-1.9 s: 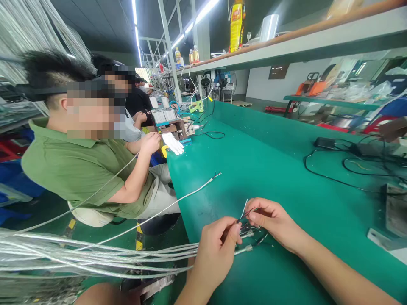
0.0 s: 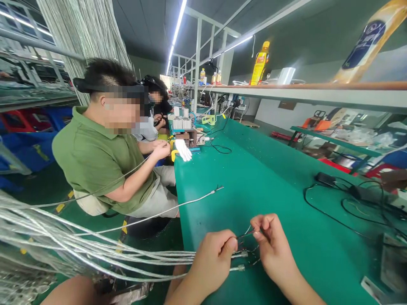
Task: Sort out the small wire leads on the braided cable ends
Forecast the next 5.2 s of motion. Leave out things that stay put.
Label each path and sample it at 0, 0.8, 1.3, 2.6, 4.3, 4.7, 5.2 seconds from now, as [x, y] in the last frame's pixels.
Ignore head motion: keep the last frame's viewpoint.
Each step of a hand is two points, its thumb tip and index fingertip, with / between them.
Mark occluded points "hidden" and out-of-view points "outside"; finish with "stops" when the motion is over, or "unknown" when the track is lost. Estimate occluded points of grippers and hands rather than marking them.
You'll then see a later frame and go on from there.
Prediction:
right hand: [256, 231]/[264, 233] [252, 227]/[249, 221] [250, 228]/[249, 232] unknown

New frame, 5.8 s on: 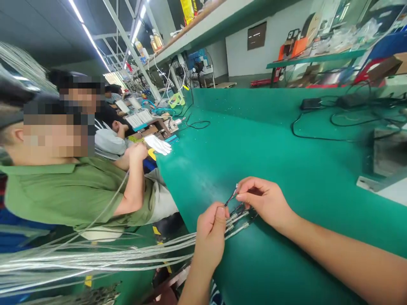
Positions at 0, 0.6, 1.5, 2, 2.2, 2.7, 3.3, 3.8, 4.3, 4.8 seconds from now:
braided silver cable with wire leads: [226, 203] [230, 203] hidden hidden hidden [231, 214] [234, 210] [235, 209] [223, 204] [225, 206]
right hand: [237, 196]/[242, 197] [230, 195]/[229, 196] unknown

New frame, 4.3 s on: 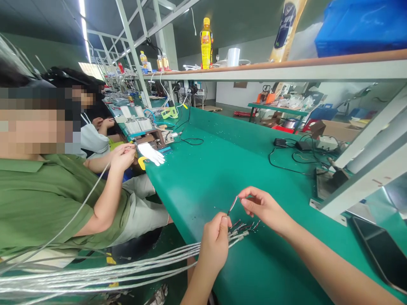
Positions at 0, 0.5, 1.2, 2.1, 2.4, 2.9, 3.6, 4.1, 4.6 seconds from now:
braided silver cable with wire leads: [228, 213] [230, 215] [230, 216] [232, 217] [231, 216] [231, 217] [236, 220] [233, 216] [231, 217]
left hand: [226, 217]/[230, 230] [227, 217]/[229, 229] [227, 219]/[230, 229] [230, 220]/[232, 232] [229, 219]/[232, 230] [229, 219]/[233, 231] [233, 223]/[237, 233] [230, 220]/[235, 231] [230, 219]/[233, 230]
right hand: [241, 200]/[241, 201] [232, 210]/[236, 216] [236, 207]/[242, 214] [240, 213]/[240, 207] [245, 205]/[247, 202] [243, 201]/[244, 204] [253, 196]/[239, 204] [252, 191]/[241, 191] [236, 208]/[237, 214]

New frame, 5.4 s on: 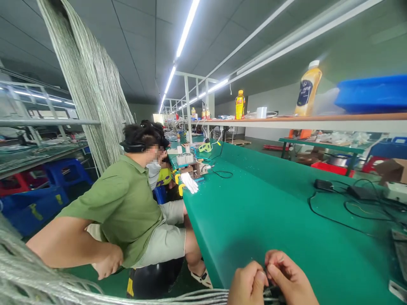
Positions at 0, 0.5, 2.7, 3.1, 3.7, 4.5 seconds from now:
braided silver cable with wire leads: [265, 269] [265, 271] [232, 201] [215, 197] [208, 210] [208, 210]
left hand: [262, 269]/[266, 287] [261, 271]/[265, 289] [229, 209]/[233, 205] [220, 201]/[217, 200] [229, 279]/[232, 270] [254, 272]/[254, 254]
right hand: [270, 263]/[270, 272] [278, 254]/[274, 261] unknown

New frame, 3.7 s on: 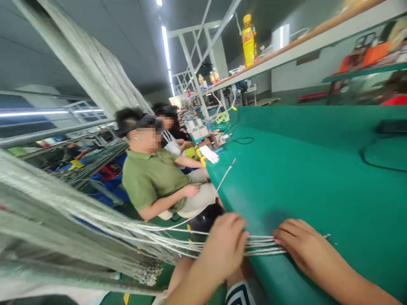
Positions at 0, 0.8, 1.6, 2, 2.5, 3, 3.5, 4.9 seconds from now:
braided silver cable with wire leads: hidden [279, 214] [289, 207] [290, 210] [291, 211] [293, 208] [295, 211] [291, 209]
left hand: [246, 228]/[249, 222] [273, 224]/[274, 210] [286, 208]/[292, 215] [289, 209]/[293, 221] [289, 209]/[293, 224] [292, 211]/[293, 223] [295, 213]/[297, 225] [290, 210]/[294, 220]
right hand: [278, 241]/[272, 240] [298, 213]/[292, 211] [298, 206]/[296, 207] [296, 207]/[297, 213] [296, 209]/[296, 211] [298, 210]/[298, 212] [304, 212]/[303, 211] [301, 201]/[299, 204]

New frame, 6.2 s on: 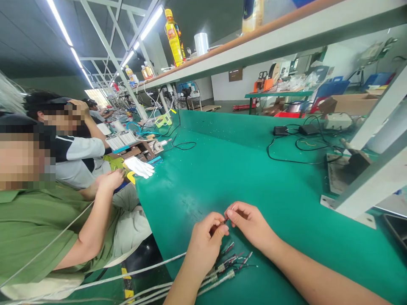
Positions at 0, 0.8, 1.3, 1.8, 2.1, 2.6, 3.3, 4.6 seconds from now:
braided silver cable with wire leads: [225, 221] [228, 223] [226, 221] [224, 215] [224, 215] [224, 216] [223, 215] [222, 213]
left hand: [225, 226]/[226, 226] [230, 225]/[232, 238] [226, 222]/[229, 235] [225, 218]/[228, 227] [225, 218]/[229, 226] [226, 219]/[229, 226] [225, 218]/[229, 225] [223, 216]/[226, 224]
right hand: [227, 211]/[229, 220] [228, 211]/[239, 235] [255, 183]/[264, 202] [236, 200]/[235, 203] [235, 202]/[236, 204] [237, 201]/[236, 200] [235, 206]/[238, 208] [235, 207]/[237, 210]

